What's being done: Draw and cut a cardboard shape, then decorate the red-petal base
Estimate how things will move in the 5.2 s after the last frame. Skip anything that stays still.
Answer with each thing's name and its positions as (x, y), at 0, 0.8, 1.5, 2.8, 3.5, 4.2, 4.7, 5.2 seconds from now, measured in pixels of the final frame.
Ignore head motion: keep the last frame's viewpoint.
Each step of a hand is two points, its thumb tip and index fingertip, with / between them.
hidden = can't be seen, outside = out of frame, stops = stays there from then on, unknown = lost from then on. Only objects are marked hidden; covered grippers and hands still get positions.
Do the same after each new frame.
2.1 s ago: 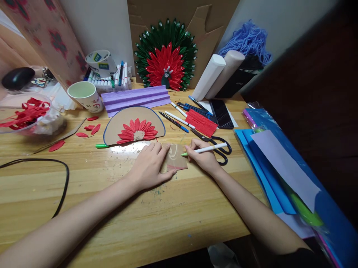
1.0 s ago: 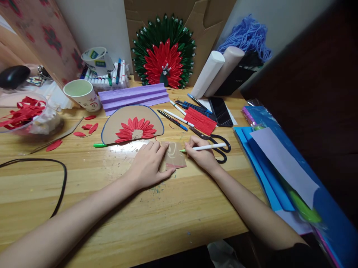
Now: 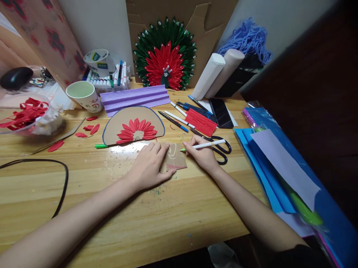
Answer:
white marker with green tip: (204, 145) (199, 148) (204, 148) (203, 148) (202, 150) (204, 150) (199, 152) (198, 153)
right hand: (184, 143)/(192, 151) (179, 145)/(186, 152) (185, 144)/(193, 152) (185, 152)/(194, 155) (187, 157)/(196, 159) (186, 158)/(196, 161) (178, 147)/(184, 155) (176, 152)/(184, 159)

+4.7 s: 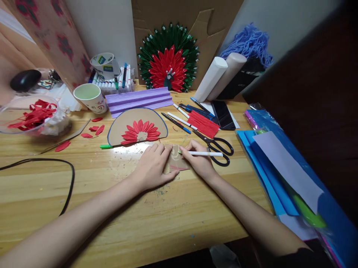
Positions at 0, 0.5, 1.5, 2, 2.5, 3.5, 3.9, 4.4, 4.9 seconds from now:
white marker with green tip: (201, 153) (201, 154) (211, 147) (206, 150) (208, 147) (209, 148) (206, 151) stops
right hand: (181, 148)/(187, 156) (179, 153)/(187, 160) (190, 143)/(196, 151) (186, 147)/(193, 156) (188, 143)/(194, 153) (189, 147)/(198, 155) (187, 148)/(194, 157) (188, 148)/(194, 156) (187, 143)/(187, 143)

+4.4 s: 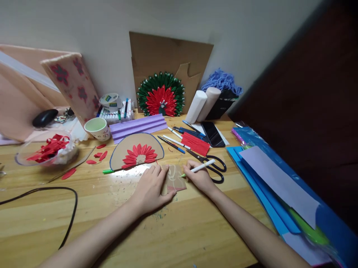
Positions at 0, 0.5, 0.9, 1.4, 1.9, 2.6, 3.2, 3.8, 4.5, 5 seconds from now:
white marker with green tip: (199, 167) (198, 169) (199, 171) (199, 168) (198, 167) (194, 170) (194, 172) (194, 172) (196, 170) (194, 175)
right hand: (183, 168)/(190, 176) (182, 164)/(183, 164) (180, 164)/(182, 164) (181, 162)/(186, 165) (181, 163)/(189, 171) (178, 167)/(184, 174) (177, 170)/(184, 175) (176, 172)/(184, 177) (178, 168)/(186, 174) (176, 179)/(186, 182)

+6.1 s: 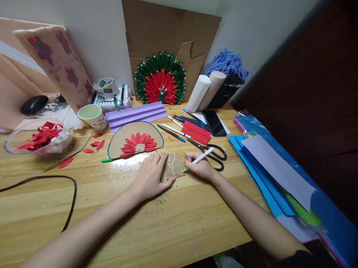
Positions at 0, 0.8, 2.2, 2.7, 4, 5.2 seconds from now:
white marker with green tip: (199, 159) (199, 159) (206, 152) (206, 152) (193, 167) (195, 165)
small cardboard piece with drawn outline: (175, 165) (175, 165) (137, 143) (137, 143) (168, 169) (169, 169)
left hand: (174, 177)/(170, 155) (174, 177)/(170, 155) (137, 156)/(127, 134) (137, 157)/(129, 134) (169, 183)/(163, 159) (169, 184)/(164, 159)
right hand: (184, 163)/(193, 166) (184, 162)/(193, 166) (190, 149)/(198, 157) (190, 148)/(196, 156) (178, 165)/(182, 166) (181, 164)/(185, 166)

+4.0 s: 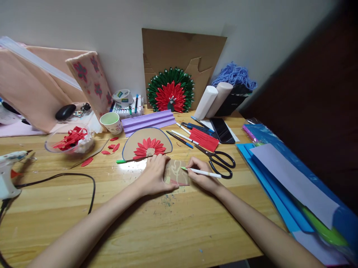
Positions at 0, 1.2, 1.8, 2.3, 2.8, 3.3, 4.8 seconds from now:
white marker with green tip: (201, 172) (203, 170) (207, 167) (205, 166) (204, 168) (205, 163) (201, 162)
right hand: (187, 170)/(190, 170) (189, 169)/(193, 170) (192, 168)/(197, 171) (191, 167)/(195, 168) (190, 170)/(194, 171) (194, 169)/(197, 169) (184, 159)/(193, 166)

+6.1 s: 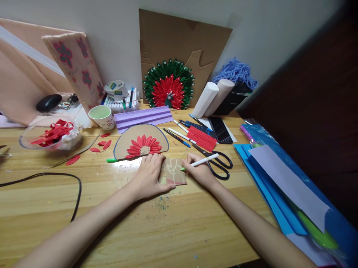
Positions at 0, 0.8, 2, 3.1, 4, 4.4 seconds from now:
white marker with green tip: (200, 162) (200, 162) (199, 167) (194, 195) (196, 150) (196, 150)
small cardboard piece with drawn outline: (174, 172) (174, 172) (174, 172) (178, 169) (175, 160) (168, 136)
black scissors: (213, 159) (213, 159) (213, 159) (213, 159) (213, 160) (237, 149)
left hand: (174, 186)/(167, 162) (175, 185)/(167, 162) (167, 176)/(168, 155) (174, 183)/(185, 168) (178, 166)/(166, 145) (175, 139)/(161, 125)
right hand: (183, 161)/(190, 168) (182, 165)/(191, 170) (185, 164)/(183, 163) (176, 185)/(174, 184) (215, 164)/(215, 158) (232, 154)/(231, 147)

